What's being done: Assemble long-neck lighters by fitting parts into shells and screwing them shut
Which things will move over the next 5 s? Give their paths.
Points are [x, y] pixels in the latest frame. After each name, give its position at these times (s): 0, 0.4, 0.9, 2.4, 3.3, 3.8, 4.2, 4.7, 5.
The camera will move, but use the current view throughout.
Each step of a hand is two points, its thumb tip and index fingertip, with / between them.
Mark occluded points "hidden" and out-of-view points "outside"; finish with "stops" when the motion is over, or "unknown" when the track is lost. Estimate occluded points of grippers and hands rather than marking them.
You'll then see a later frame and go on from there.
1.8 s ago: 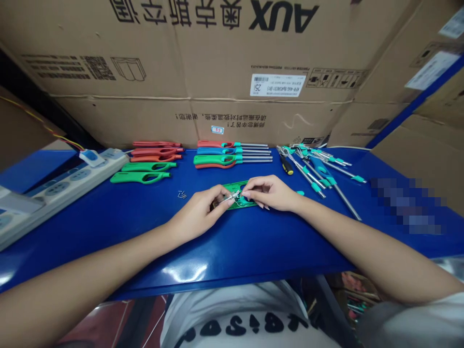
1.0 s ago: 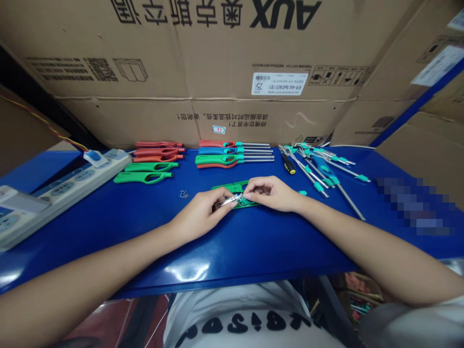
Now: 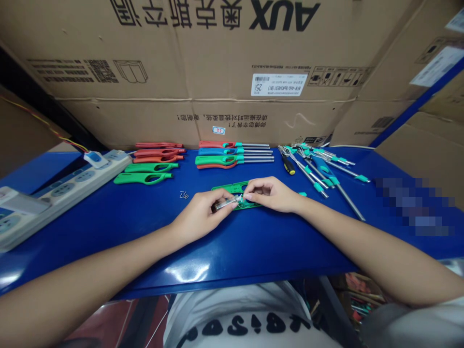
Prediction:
left hand: [237, 204]/[235, 205] [237, 205]/[236, 206] [237, 207]/[237, 207] [239, 203]/[238, 206] [237, 201]/[236, 201] [230, 206]/[229, 203] [229, 204]/[230, 204] [227, 206]/[230, 204] [226, 209]/[228, 206]
right hand: [244, 199]/[245, 200] [244, 199]/[245, 201] [243, 201]/[245, 202] [240, 194]/[248, 198] [240, 191]/[247, 196] [245, 184]/[250, 192] [244, 185]/[248, 191] [245, 206]/[235, 207] [245, 210]/[232, 207]

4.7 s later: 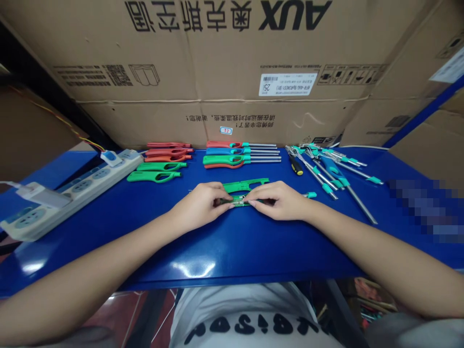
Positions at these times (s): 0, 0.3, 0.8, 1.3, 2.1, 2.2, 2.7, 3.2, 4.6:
green long-neck lighter body: [245, 203] [244, 204] [249, 201] [251, 200] [252, 198] [252, 199] [252, 199] [252, 198] [256, 198]
small lighter fuel tank: [233, 201] [232, 203] [236, 201] [237, 200] stops
left hand: [233, 205]/[237, 203] [233, 207]/[235, 205] [231, 207]/[233, 207] [232, 205]/[234, 201] [239, 216]/[253, 206] [239, 216]/[253, 205] [240, 215]/[255, 204] [241, 214]/[255, 204] [232, 210]/[255, 204]
right hand: [252, 205]/[242, 206] [252, 210]/[239, 206] [261, 201]/[263, 198] [262, 197]/[263, 199] [260, 202]/[257, 201] [258, 201]/[258, 199] [261, 200]/[257, 199] [263, 199]/[256, 199] [266, 185]/[260, 181]

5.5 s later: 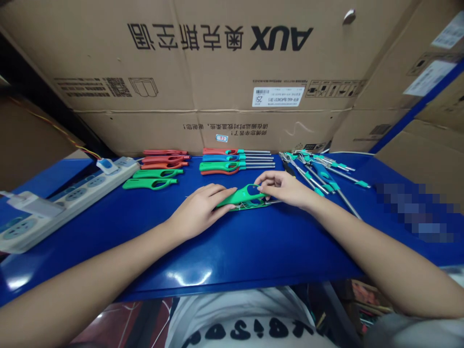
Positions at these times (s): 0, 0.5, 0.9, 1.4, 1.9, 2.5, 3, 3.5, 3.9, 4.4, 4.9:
left hand: [234, 207]/[238, 191] [235, 211]/[237, 200] [233, 211]/[236, 196] [232, 208]/[232, 199] stops
right hand: [255, 191]/[255, 188] [254, 211]/[251, 198] [255, 208]/[247, 196] [254, 206]/[246, 197] [253, 207]/[247, 197] [251, 205]/[245, 196] [252, 205]/[244, 195] [251, 206]/[244, 196] [253, 201]/[249, 195] [255, 200]/[251, 191] [252, 200]/[248, 196]

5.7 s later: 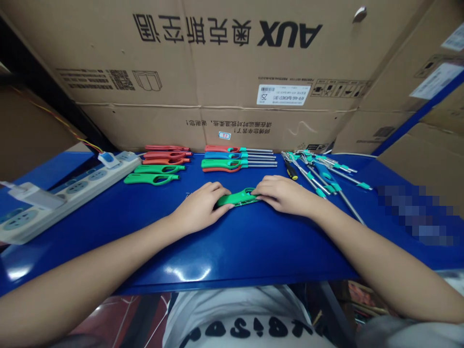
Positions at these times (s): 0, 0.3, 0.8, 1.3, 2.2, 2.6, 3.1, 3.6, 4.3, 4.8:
green long-neck lighter body: [246, 201] [246, 201] [245, 201] [246, 203] [244, 202] [244, 203] [243, 201] [245, 199] [246, 192] [243, 196]
left hand: [233, 206]/[231, 198] [234, 206]/[232, 198] [233, 206]/[232, 198] [231, 208]/[232, 199] [232, 209]/[231, 201] [233, 213]/[230, 202] [226, 210]/[229, 201] [232, 206]/[227, 201] [229, 197]/[230, 193] [233, 202]/[233, 199]
right hand: [258, 197]/[252, 199] [258, 199]/[253, 199] [257, 200]/[253, 200] [258, 204]/[255, 202] [256, 203]/[253, 203] [256, 204]/[254, 203] [257, 203]/[253, 200] [255, 200]/[254, 197] [257, 195]/[259, 192] [252, 199]/[256, 195]

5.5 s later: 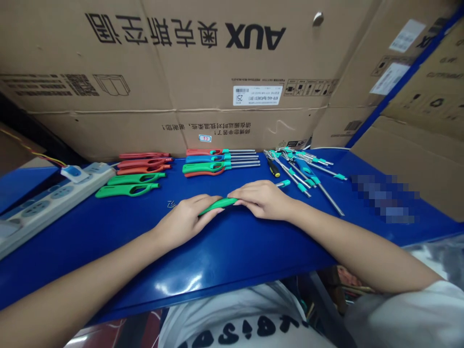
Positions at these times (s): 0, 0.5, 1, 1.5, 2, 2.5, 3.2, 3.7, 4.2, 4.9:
green long-neck lighter body: [225, 204] [229, 198] [225, 195] [222, 187] [226, 199] [228, 197] [229, 200] [228, 202] [226, 203] [226, 205]
green shell cover: [222, 202] [226, 196] [219, 194] [215, 188] [221, 199] [222, 196] [223, 200] [223, 201] [221, 202] [222, 205]
left hand: [221, 212]/[226, 202] [219, 208]/[222, 200] [213, 203]/[217, 192] [209, 197]/[212, 187] [209, 202]/[218, 190] [213, 204]/[217, 192] [215, 208]/[218, 197] [218, 213]/[219, 205] [219, 214]/[221, 208] [219, 217]/[218, 205]
right hand: [237, 203]/[227, 203] [242, 200]/[236, 196] [245, 193]/[241, 179] [260, 177]/[257, 176] [239, 200]/[235, 198] [243, 196]/[242, 193] [245, 200]/[246, 197] [247, 197]/[252, 199] [247, 196]/[248, 198] [236, 206]/[234, 201]

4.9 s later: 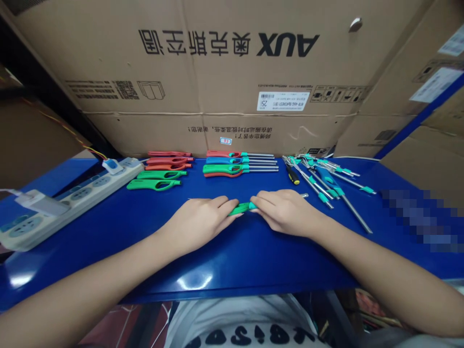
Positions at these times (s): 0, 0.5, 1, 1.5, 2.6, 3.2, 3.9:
green long-neck lighter body: [244, 208] [241, 213] [243, 225] [238, 227] [249, 208] [254, 219] [254, 220]
green shell cover: [240, 207] [238, 213] [240, 225] [233, 227] [241, 208] [250, 218] [250, 220]
black and yellow screwdriver: hidden hidden hidden hidden [296, 169] [223, 183] [218, 185]
left hand: [237, 219]/[236, 207] [238, 222]/[232, 216] [235, 229]/[234, 229] [238, 231]/[228, 238] [229, 216]/[230, 207] [239, 229]/[244, 217] [241, 230]/[250, 215]
right hand: [255, 210]/[252, 205] [251, 215]/[252, 214] [256, 227]/[252, 227] [250, 227]/[243, 224] [294, 171]/[295, 165] [223, 184]/[221, 179] [221, 180]/[220, 179]

